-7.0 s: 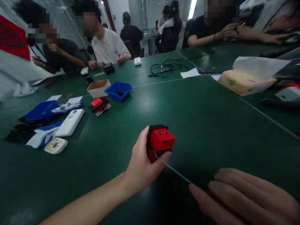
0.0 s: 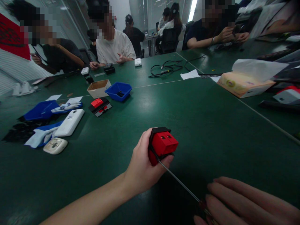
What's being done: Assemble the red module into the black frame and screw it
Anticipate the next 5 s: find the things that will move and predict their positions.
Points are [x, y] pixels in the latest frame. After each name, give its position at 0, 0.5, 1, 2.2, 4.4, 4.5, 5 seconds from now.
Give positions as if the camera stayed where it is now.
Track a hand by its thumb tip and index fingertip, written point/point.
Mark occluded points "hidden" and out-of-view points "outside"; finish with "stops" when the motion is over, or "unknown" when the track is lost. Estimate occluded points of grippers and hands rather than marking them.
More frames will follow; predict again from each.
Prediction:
red module with black frame attached: [162, 146] [160, 143] [161, 145] [134, 127] [83, 127] stops
screwdriver: hidden hidden [194, 189] [188, 172] hidden hidden hidden
black rectangular frame: [100, 106] [100, 106] [100, 106] [100, 106] [103, 104] [104, 101] [98, 99]
left hand: [171, 155]/[162, 131] [169, 152]/[158, 128] [170, 154]/[160, 130] [131, 119]/[141, 119] [101, 107]/[93, 97] [104, 105]/[95, 97] [101, 101]/[93, 98]

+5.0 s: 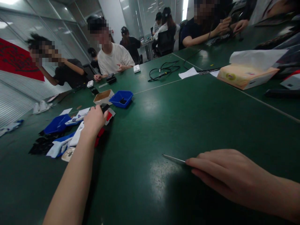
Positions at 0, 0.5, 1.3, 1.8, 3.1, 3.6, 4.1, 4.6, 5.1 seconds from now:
screwdriver: hidden [198, 151] [191, 161] [196, 160] [197, 144] [193, 150] [194, 145] [206, 150] [189, 135]
black rectangular frame: [105, 108] [171, 149] [185, 160] [194, 160] stops
red and gray module: [109, 116] [109, 116] [109, 116] [109, 116] [164, 149] [173, 155] [173, 155] [173, 155] [172, 158]
small black bracket: hidden hidden hidden hidden [113, 119] [126, 124] [138, 128] [151, 153] hidden
left hand: [107, 110]/[100, 108] [168, 138]/[171, 130] [169, 143]/[174, 142] [146, 128]/[148, 125] [175, 166]/[165, 134] [124, 121]/[121, 114] [136, 130]/[139, 127] [162, 164]/[154, 131] [176, 184]/[166, 139]

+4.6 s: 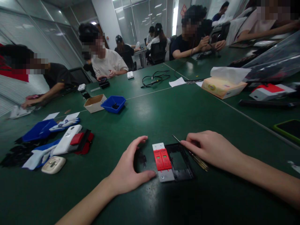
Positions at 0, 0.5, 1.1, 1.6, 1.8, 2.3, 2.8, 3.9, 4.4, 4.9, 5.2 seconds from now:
screwdriver: [192, 154] [177, 141] stops
black rectangular frame: [180, 162] [180, 162] [180, 162] [180, 162] [180, 162] [178, 164] [181, 145] [157, 169] [160, 167] stops
red and gray module: [163, 161] [161, 163] [161, 165] [161, 165] [162, 166] [161, 167] [160, 166] [161, 165] [160, 164] [161, 166] [161, 168]
left hand: [151, 170]/[145, 137] [165, 190]/[156, 145] [162, 179]/[161, 155] [162, 179]/[160, 154] [164, 182]/[161, 155] [165, 182]/[162, 156] [164, 182]/[160, 152] [163, 186]/[153, 142] [167, 207]/[160, 148] [165, 201]/[160, 153] [164, 195]/[162, 155]
right hand: [181, 142]/[189, 149] [181, 149]/[183, 152] [181, 149]/[181, 152] [179, 149]/[180, 152] [179, 150]/[180, 154] [180, 148]/[178, 149] [190, 129]/[181, 130] [179, 178]/[160, 175] [180, 177]/[157, 167] [182, 180]/[158, 173] [182, 180]/[158, 179]

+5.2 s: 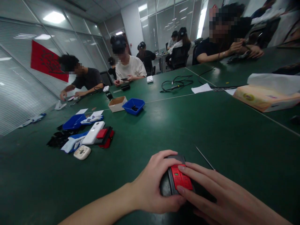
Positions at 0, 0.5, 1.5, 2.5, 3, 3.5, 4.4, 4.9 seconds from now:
black rectangular frame: [180, 179] [181, 181] [181, 181] [181, 181] [181, 181] [181, 182] [181, 186] [181, 186]
red and gray module: [181, 178] [181, 178] [181, 179] [181, 179] [181, 179] [182, 180] [182, 185] [182, 185]
left hand: [184, 208]/[183, 165] [165, 183]/[163, 156] [154, 163]/[162, 163] [153, 165]/[154, 168] [153, 165]/[154, 168] [154, 165]/[155, 167] [154, 165]/[155, 168] [153, 161]/[146, 158]
right hand: [205, 198]/[178, 189] [203, 195]/[179, 169] [204, 194]/[179, 169] unknown

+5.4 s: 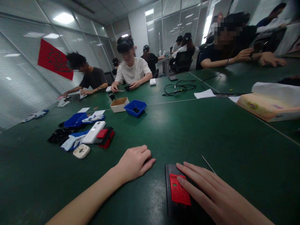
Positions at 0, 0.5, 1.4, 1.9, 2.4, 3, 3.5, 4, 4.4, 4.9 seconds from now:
black rectangular frame: [180, 191] [179, 193] [179, 185] [182, 184] [180, 184] [168, 167] [172, 168] [163, 170] [165, 169] [167, 170]
red and gray module: [180, 189] [180, 191] [181, 187] [183, 185] [182, 186] [178, 167] [182, 179] [173, 179] [176, 176] [178, 178]
small black bracket: hidden hidden [184, 193] [186, 196] [188, 199] [201, 182] [196, 204] [189, 180] [182, 179] [179, 181]
left hand: [153, 161]/[147, 162] [157, 163]/[149, 164] [181, 195]/[190, 187] [193, 211]/[196, 210] [187, 205]/[195, 185] [169, 176]/[167, 150] [173, 191]/[178, 162] [183, 189]/[176, 165] [190, 197]/[179, 166] [187, 187]/[181, 165]
right hand: [195, 200]/[175, 181] [189, 214]/[178, 171] [197, 199]/[184, 183] outside [217, 218]/[197, 210] [202, 183]/[196, 184] [207, 206]/[191, 195] [203, 185]/[185, 170] [200, 184]/[190, 184] [201, 189]/[190, 192]

